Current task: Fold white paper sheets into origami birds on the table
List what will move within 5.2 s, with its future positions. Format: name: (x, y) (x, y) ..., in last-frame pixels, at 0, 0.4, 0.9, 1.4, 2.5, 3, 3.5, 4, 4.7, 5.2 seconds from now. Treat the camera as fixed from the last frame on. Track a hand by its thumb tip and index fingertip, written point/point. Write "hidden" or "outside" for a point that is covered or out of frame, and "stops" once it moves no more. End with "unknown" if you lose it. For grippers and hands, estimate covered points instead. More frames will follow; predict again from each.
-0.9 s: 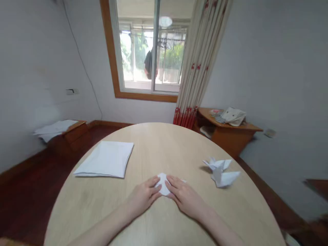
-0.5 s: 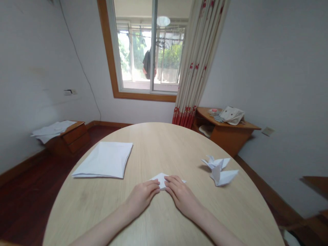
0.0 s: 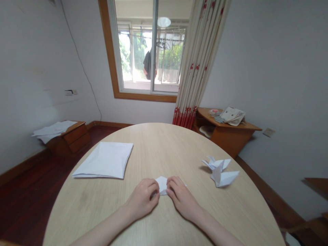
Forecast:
folded white paper: (162, 185) (164, 185) (163, 186) (164, 186) (163, 187) (161, 186) (163, 190) (160, 194) (160, 187) (162, 190)
left hand: (158, 192)/(159, 195) (160, 191)/(160, 193) (159, 192)/(161, 192) (157, 192)/(161, 193) (159, 195)/(166, 192) (162, 195)/(163, 189) (161, 191)/(161, 187) (164, 199)/(160, 185) (155, 187)/(159, 186) (153, 191)/(162, 190)
right hand: (168, 188)/(167, 192) (168, 189)/(168, 191) (168, 187)/(168, 190) (173, 188)/(167, 188) (173, 189)/(160, 183) (171, 193)/(162, 188) (170, 193)/(160, 190) (170, 195)/(162, 195) (172, 196)/(160, 194) (166, 196)/(162, 196)

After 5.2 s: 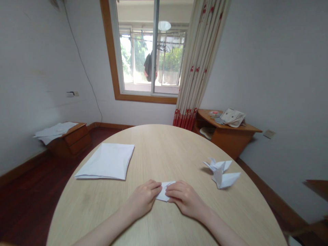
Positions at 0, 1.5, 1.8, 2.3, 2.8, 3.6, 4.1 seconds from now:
right hand: (168, 198)/(164, 198) (169, 189)/(169, 193) (169, 189)/(168, 192) (169, 191)/(169, 189) (176, 191)/(173, 186) (172, 194)/(164, 194) (169, 192)/(165, 196)

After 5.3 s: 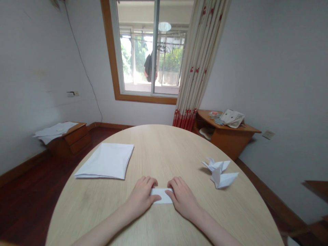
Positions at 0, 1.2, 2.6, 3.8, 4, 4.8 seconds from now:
left hand: (159, 197)/(157, 188) (154, 193)/(158, 193) (158, 198)/(160, 193) (161, 203)/(159, 189) (160, 200)/(159, 190) (155, 188)/(160, 187)
right hand: (168, 189)/(168, 191) (168, 193)/(166, 197) (165, 196)/(163, 198) (167, 195)/(161, 194) stops

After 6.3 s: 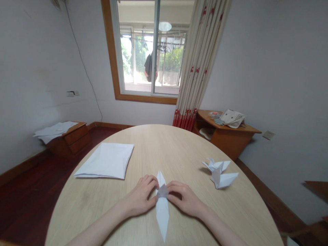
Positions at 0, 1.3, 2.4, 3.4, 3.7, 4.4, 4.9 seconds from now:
left hand: (156, 196)/(160, 192) (157, 195)/(159, 177) (159, 196)/(160, 193) (159, 192)/(161, 190) (158, 190)/(163, 187) stops
right hand: (167, 196)/(163, 198) (169, 193)/(162, 178) (167, 192)/(158, 183) (167, 188)/(169, 192) (167, 186)/(168, 191) (168, 192)/(161, 193) (168, 189)/(162, 193)

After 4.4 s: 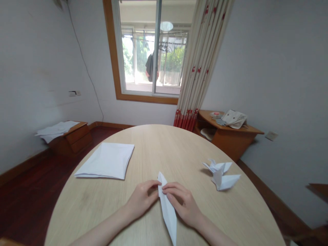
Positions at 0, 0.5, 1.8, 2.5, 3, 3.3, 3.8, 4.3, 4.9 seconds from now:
folded white paper: (166, 204) (161, 204) (163, 197) (162, 188) (162, 188) (162, 188) (162, 188) (163, 186) (164, 181)
left hand: (159, 191)/(163, 187) (159, 190)/(162, 188) (156, 204)/(161, 196) (158, 196)/(163, 184) (157, 196)/(162, 179) (159, 196)/(163, 186) (162, 200)/(164, 187) (161, 196)/(164, 185) (163, 192)/(162, 179)
right hand: (168, 193)/(161, 195) (168, 190)/(163, 194) (170, 202)/(163, 199) (168, 193)/(165, 180) (168, 194)/(162, 180) (168, 195)/(162, 182) (168, 192)/(163, 181) (167, 188)/(169, 195) (169, 186)/(170, 192)

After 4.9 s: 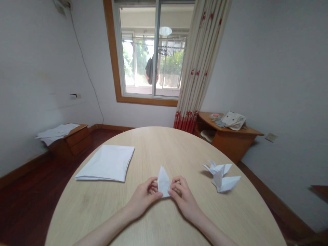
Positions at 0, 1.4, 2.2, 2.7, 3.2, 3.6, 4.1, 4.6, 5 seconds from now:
folded white paper: (163, 183) (164, 187) (162, 185) (164, 186) (165, 187) (164, 189) (164, 195) (164, 194) (165, 197)
left hand: (163, 193)/(162, 181) (163, 195)/(163, 201) (162, 193)/(165, 192) (162, 191)/(164, 193) (161, 189)/(163, 187) (162, 190)/(161, 193) (162, 190)/(162, 197) (161, 190)/(159, 191) (163, 192)/(165, 198)
right hand: (169, 188)/(170, 193) (173, 191)/(168, 188) (169, 196)/(161, 192) (166, 199)/(163, 194) (167, 195)/(162, 195) (167, 192)/(166, 201) (169, 191)/(170, 202) (168, 193)/(167, 192) (169, 193)/(166, 195)

